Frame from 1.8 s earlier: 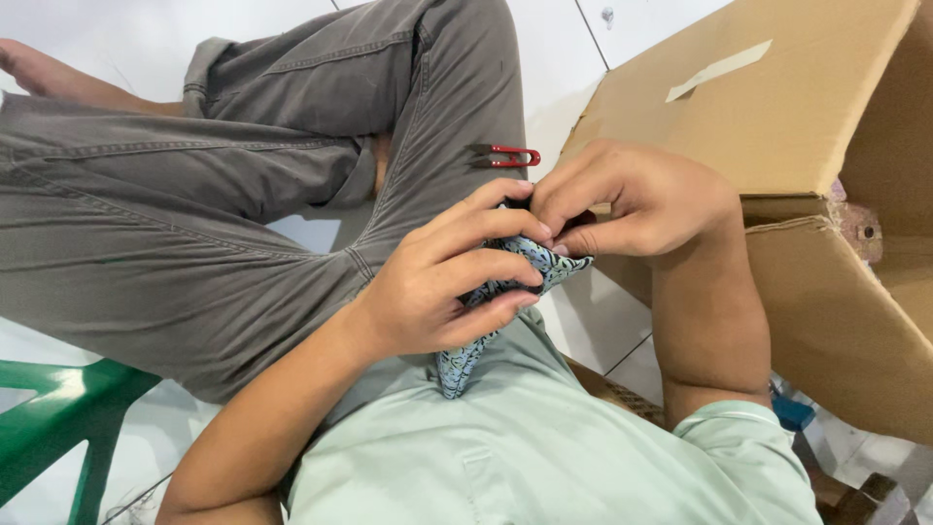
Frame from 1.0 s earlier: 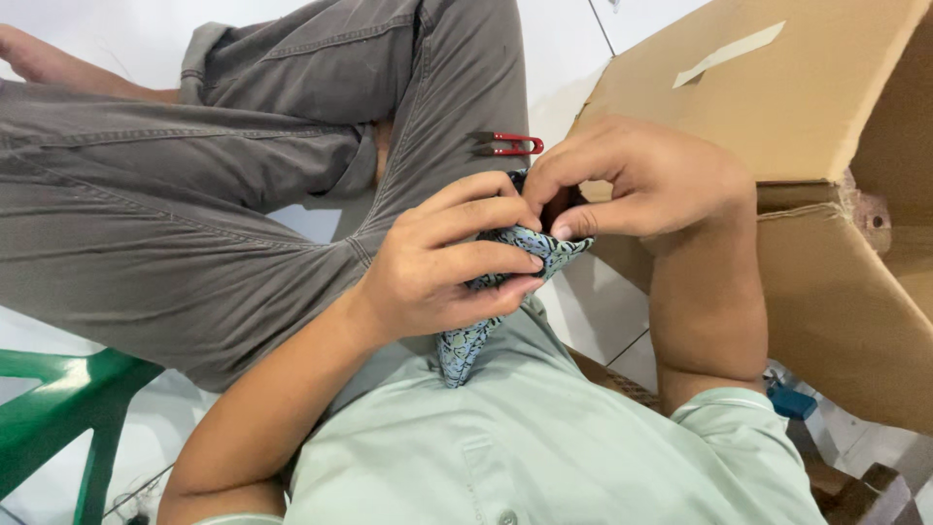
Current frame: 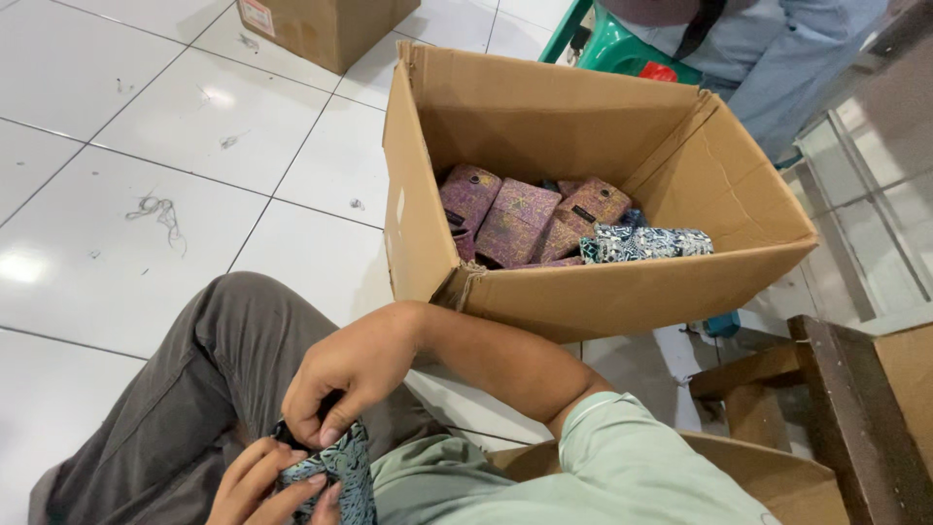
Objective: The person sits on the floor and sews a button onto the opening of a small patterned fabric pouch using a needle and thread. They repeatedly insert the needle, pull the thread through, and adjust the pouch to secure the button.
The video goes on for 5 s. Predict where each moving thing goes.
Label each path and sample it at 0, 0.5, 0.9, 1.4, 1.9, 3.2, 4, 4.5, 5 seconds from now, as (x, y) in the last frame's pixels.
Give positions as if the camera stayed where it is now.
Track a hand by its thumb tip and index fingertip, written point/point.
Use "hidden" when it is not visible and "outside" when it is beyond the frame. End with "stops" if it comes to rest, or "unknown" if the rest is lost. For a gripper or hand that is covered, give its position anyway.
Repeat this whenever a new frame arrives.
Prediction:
blue patterned fabric pouch: (338, 478) (340, 465) (323, 505) (296, 520) (292, 505) (284, 505) (288, 503) (286, 504) (279, 499)
sewing needle with dark thread: hidden hidden hidden hidden hidden (410, 399) (320, 470) stops
left hand: (336, 482)/(314, 475) (334, 475)/(313, 471) (312, 488)/(288, 476) (310, 469)/(285, 455) (303, 463)/(279, 457) (293, 480)/(277, 464) (302, 488)/(288, 473) (300, 491)/(287, 472) (304, 484)/(264, 452)
right hand: (332, 449)/(335, 439) (329, 445)/(322, 439) (329, 487)/(308, 486) (316, 482)/(306, 493) (522, 253)/(521, 261) (427, 375)/(416, 351) (340, 477)/(331, 462) (337, 476)/(327, 461) (330, 475)/(323, 461)

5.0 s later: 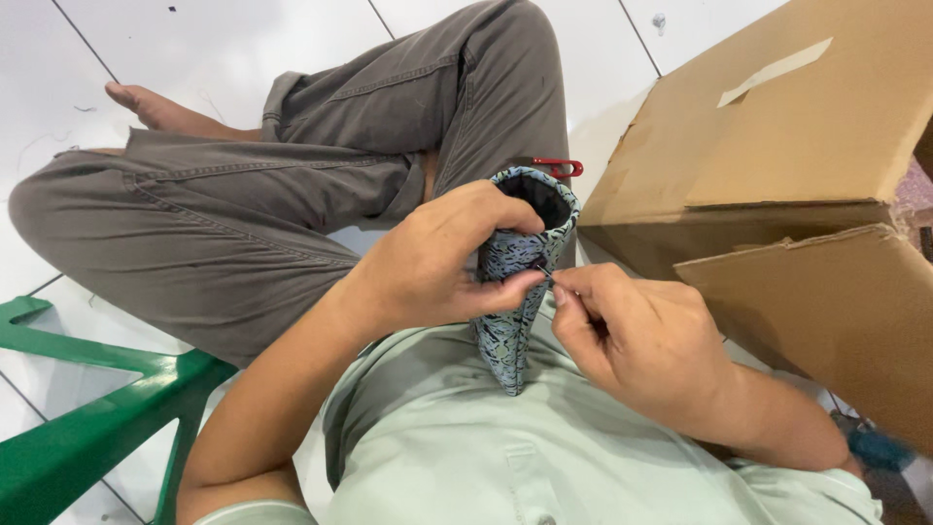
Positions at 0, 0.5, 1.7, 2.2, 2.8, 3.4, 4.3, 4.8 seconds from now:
blue patterned fabric pouch: (513, 277) (508, 274) (521, 256) (523, 259) (520, 265) (520, 251) (538, 269) (482, 275)
sewing needle with dark thread: (550, 277) (552, 275) hidden hidden hidden hidden hidden outside
left hand: (535, 281)/(538, 225) (529, 293)/(524, 242) (566, 306)/(546, 290) (556, 309)/(536, 299) (553, 312)/(546, 289) (555, 293)/(544, 285) (545, 299)/(555, 293) (492, 238)/(478, 203)
right hand: (559, 294)/(568, 277) (556, 285)/(571, 280) (567, 305)/(582, 296) (570, 313)/(586, 297) (572, 304)/(584, 297) (567, 307)/(587, 290) (626, 145)/(611, 114) outside

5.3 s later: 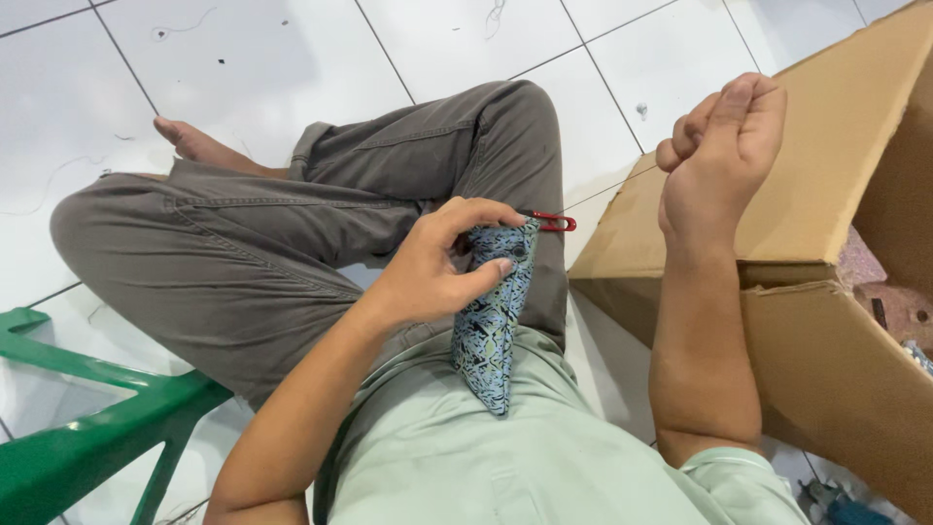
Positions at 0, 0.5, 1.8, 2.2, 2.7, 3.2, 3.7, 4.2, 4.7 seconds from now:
blue patterned fabric pouch: (490, 309) (476, 312) (460, 338) (451, 337) (449, 334) (447, 330) (464, 329) stops
sewing needle with dark thread: (751, 79) (524, 194) (679, 118) (645, 143) (518, 247) (514, 261) (517, 284) stops
left hand: (504, 268)/(515, 224) (482, 272)/(488, 247) (473, 324)/(476, 310) (474, 321)/(476, 307) (479, 320)/(478, 308) (481, 322)/(471, 289) (489, 331)/(475, 311) stops
right hand: (741, 83)/(721, 100) (537, 191)/(530, 186) (704, 134)/(684, 153) (654, 148)/(647, 153) (526, 234)/(528, 233) (529, 244)/(521, 241) (547, 276)/(525, 266) (547, 277)/(523, 277) (543, 273)/(521, 275)

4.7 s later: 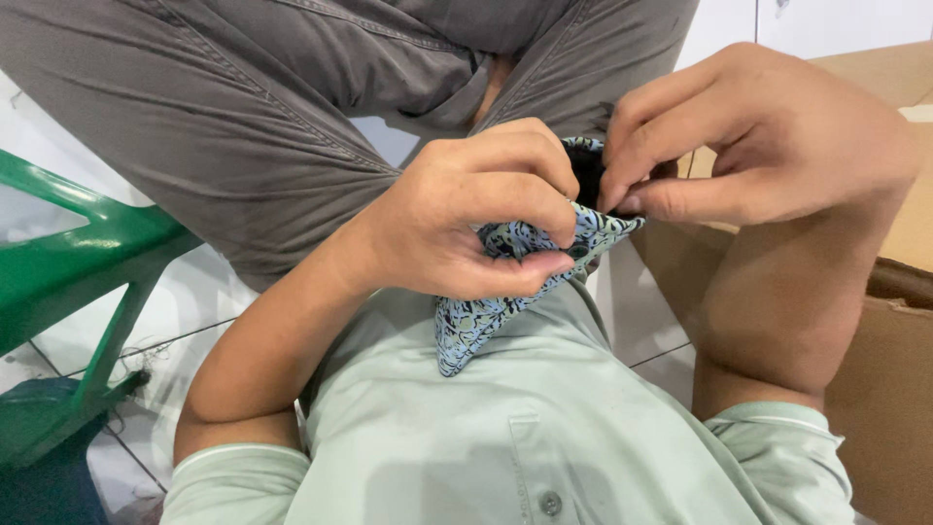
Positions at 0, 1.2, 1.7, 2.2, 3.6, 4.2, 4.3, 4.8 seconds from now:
blue patterned fabric pouch: (522, 260) (512, 267) (514, 265) (513, 260) (508, 247) (494, 257) (494, 256) (507, 250)
sewing needle with dark thread: (606, 209) hidden hidden hidden hidden (856, 237) (833, 241) (742, 255)
left hand: (564, 264)/(558, 237) (556, 254)/(563, 232) (559, 255)/(570, 231) (563, 249)/(573, 221) (544, 216)/(556, 176) (542, 202)/(546, 180) stops
right hand: (654, 206)/(620, 200) (619, 207)/(593, 196) (615, 216)/(586, 209) (616, 203)/(588, 200) (583, 225)/(579, 208) (819, 282)/(808, 270) outside/(902, 312) outside/(873, 342)

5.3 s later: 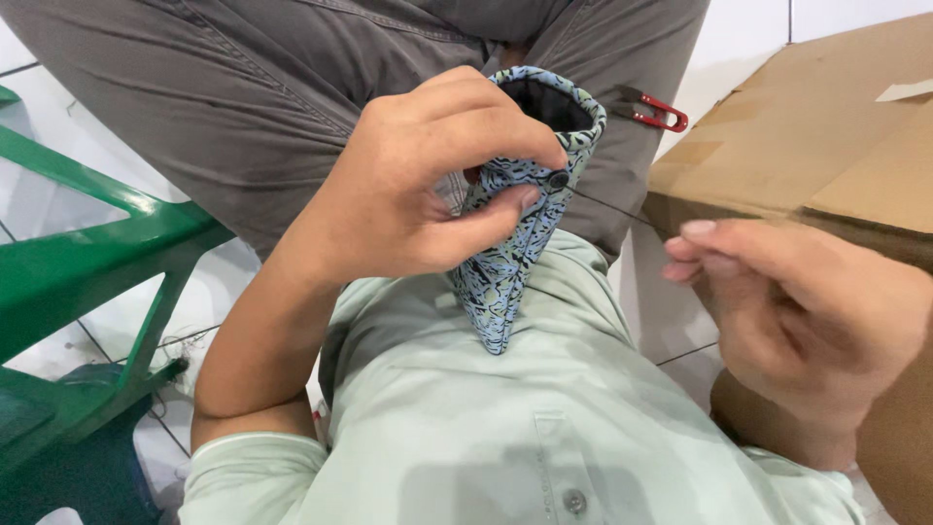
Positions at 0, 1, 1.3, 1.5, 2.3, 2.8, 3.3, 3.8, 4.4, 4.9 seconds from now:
blue patterned fabric pouch: (518, 219) (543, 195) (544, 192) (545, 191) (573, 159) (533, 157) (511, 173) (518, 178) (517, 155) (554, 227)
sewing needle with dark thread: (674, 235) (597, 195) (601, 189) (601, 194) (609, 192) hidden hidden hidden hidden outside
left hand: (521, 196)/(541, 160) (559, 201)/(583, 161) (561, 199)/(585, 159) (561, 199)/(584, 159) (576, 208)/(617, 155) (580, 218)/(588, 205) (566, 217)/(561, 233) (567, 222)/(560, 239) (607, 243)/(603, 242) (589, 178)/(585, 139)
right hand: (721, 242)/(719, 236) (600, 207)/(628, 211) (602, 205)/(631, 205) (603, 204)/(629, 207) (604, 202)/(625, 205) (599, 243)/(618, 251) (586, 246)/(615, 236) (609, 255)/(615, 234) (622, 185)/(623, 167) outside/(797, 11)

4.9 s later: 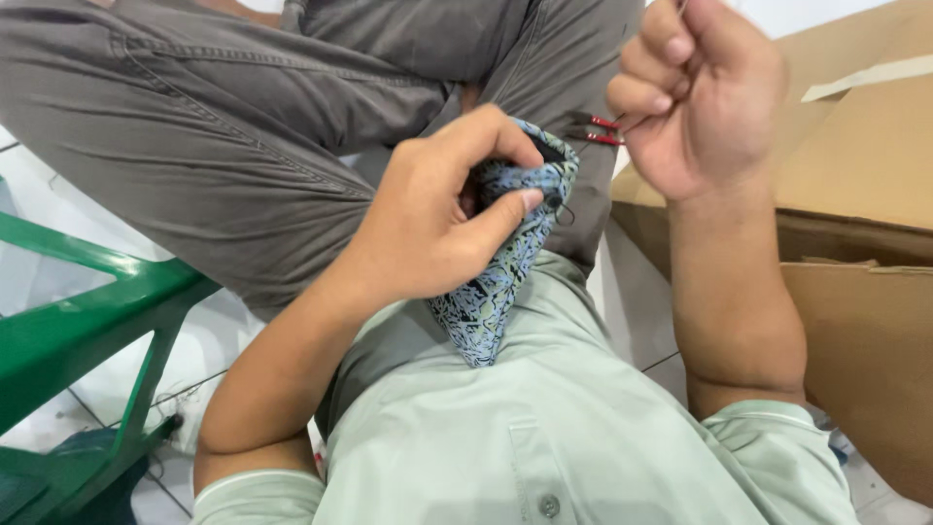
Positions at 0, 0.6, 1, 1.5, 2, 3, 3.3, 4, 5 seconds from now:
blue patterned fabric pouch: (506, 245) (521, 252) (523, 257) (490, 255) (514, 288) (567, 241) (540, 211) (583, 249) (580, 257)
sewing needle with dark thread: (681, 9) (628, 90) (591, 146) (543, 220) hidden hidden hidden hidden hidden
left hand: (531, 199)/(522, 167) (549, 206)/(537, 171) (548, 217)/(560, 162) (519, 204)/(522, 169) (520, 238)/(537, 192) (528, 247)/(538, 152) (524, 239)/(538, 155) (592, 279)/(638, 176) (583, 285)/(638, 181)
right hand: outside/(697, 36) (749, 4)/(752, 68) (715, 65)/(718, 101) (532, 217)/(562, 201) (617, 173)/(599, 173) (681, 213)/(683, 196) (911, 184)/(882, 181) (697, 228)/(699, 217) (651, 254)/(639, 235)

